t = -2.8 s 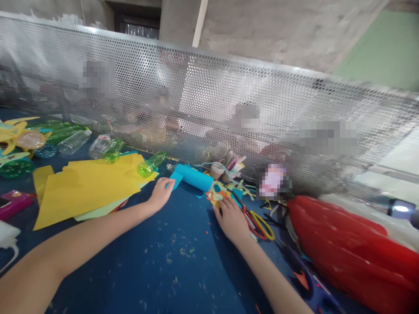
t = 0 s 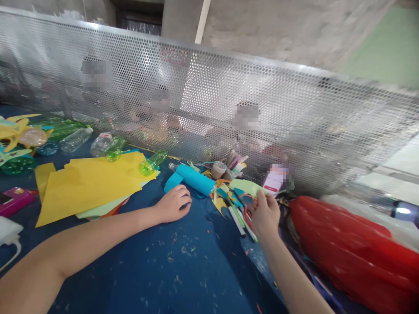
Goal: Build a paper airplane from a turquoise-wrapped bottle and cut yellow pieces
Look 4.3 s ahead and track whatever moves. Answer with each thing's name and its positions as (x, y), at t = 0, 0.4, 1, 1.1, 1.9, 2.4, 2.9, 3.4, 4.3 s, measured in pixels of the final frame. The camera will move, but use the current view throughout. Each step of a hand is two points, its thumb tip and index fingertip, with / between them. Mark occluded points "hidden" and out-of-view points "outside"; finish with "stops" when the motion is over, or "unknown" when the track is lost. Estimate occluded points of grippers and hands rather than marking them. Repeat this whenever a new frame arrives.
light green paper strip: (247, 187) (251, 180) (241, 179) (242, 176) (201, 200) (198, 208) (198, 208) (199, 212) (199, 207)
turquoise paper scrap: hidden hidden hidden hidden (237, 193) (225, 195) (239, 193) stops
left hand: (191, 204)/(193, 205) (190, 205)/(193, 205) (191, 206)/(193, 206) (191, 206)/(193, 206) (188, 193)/(190, 194) (186, 199)/(191, 200) (186, 199)/(191, 200) (187, 202)/(192, 203) (189, 196)/(192, 194)
right hand: (258, 188)/(261, 200) (254, 189)/(258, 194) (240, 191)/(240, 191) (241, 190)/(241, 191) (214, 203)/(215, 207) (230, 195)/(228, 196) (235, 189)/(230, 183) (230, 186)/(226, 184) (214, 211)/(216, 213)

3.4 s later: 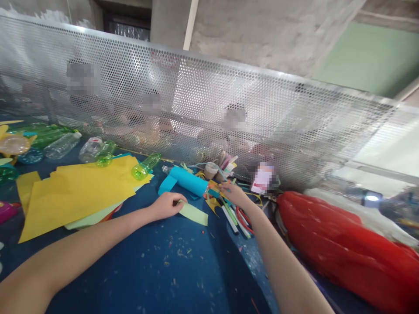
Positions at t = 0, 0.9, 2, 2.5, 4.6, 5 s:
light green paper strip: (193, 214) (193, 209) (193, 208) (194, 205) (186, 205) (186, 205)
red and yellow scissors: (243, 218) (243, 218) (243, 218) (243, 218) (245, 214) (240, 200)
right hand: (222, 186)/(219, 185) (208, 212)/(210, 214) (207, 212)/(208, 205) (210, 211)/(214, 200) (244, 213)/(249, 223) (235, 198)/(234, 204)

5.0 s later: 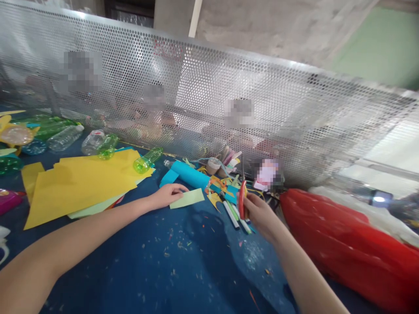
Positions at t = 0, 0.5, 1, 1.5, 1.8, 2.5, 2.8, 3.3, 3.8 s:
light green paper strip: (187, 199) (187, 180) (188, 177) (190, 186) (190, 187) (187, 189) (188, 190) (187, 189) (185, 193)
red and yellow scissors: (243, 194) (237, 199) (229, 204) (220, 210) (220, 209) (217, 214) (216, 214) (215, 213) (218, 209)
left hand: (183, 196)/(189, 193) (184, 181)/(186, 177) (186, 177)/(188, 173) (190, 183)/(193, 179) (190, 183)/(192, 182) (193, 185)/(193, 184) (194, 186)/(193, 185) (192, 186)/(192, 184) (192, 184)/(188, 184)

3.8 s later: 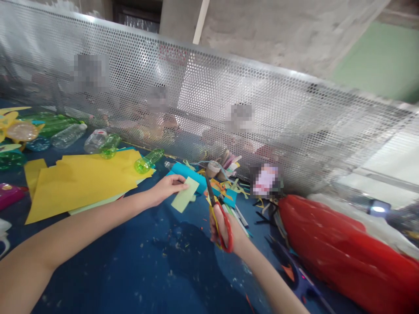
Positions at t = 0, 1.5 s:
light green paper strip: (185, 194) (188, 185)
red and yellow scissors: (217, 211) (209, 219)
left hand: (192, 186)/(188, 186) (193, 181)/(190, 175)
right hand: (212, 203)/(213, 224) (205, 215)/(196, 225)

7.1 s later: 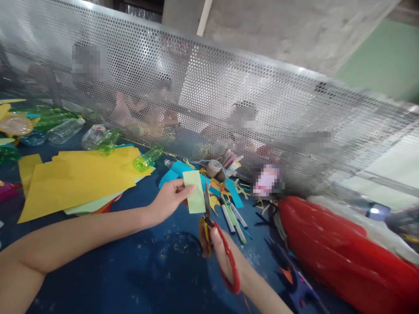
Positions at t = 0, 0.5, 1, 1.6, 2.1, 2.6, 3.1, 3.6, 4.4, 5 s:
light green paper strip: (194, 192) (194, 193) (194, 193) (193, 194) (196, 200) (199, 205) (198, 206) (191, 190) stops
left hand: (198, 186)/(200, 189) (198, 187)/(201, 189) (198, 187)/(201, 189) (195, 184)/(201, 188) (198, 188)/(201, 197) (200, 194)/(202, 204) (200, 194)/(202, 205) (193, 179)/(195, 187) stops

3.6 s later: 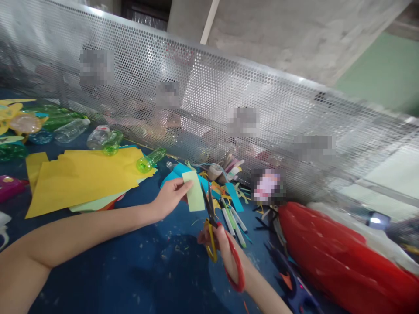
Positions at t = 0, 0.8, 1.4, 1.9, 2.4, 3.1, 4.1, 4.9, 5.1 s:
light green paper strip: (193, 191) (191, 187) (193, 189) (194, 188) (194, 188) (194, 187) (197, 202) (198, 204) (198, 200)
red and yellow scissors: (214, 227) (211, 230) (212, 230) (212, 229) (214, 230) (213, 227) (237, 220) (245, 211) (251, 212)
left hand: (195, 181)/(197, 189) (193, 178)/(195, 185) (194, 180)/(196, 187) (200, 193)/(201, 188) (201, 193)/(202, 187) (201, 192)/(201, 186) (201, 204)/(203, 202) (198, 210)/(202, 205) (199, 206)/(202, 202)
right hand: (216, 224)/(205, 242) (209, 229)/(200, 246) unknown

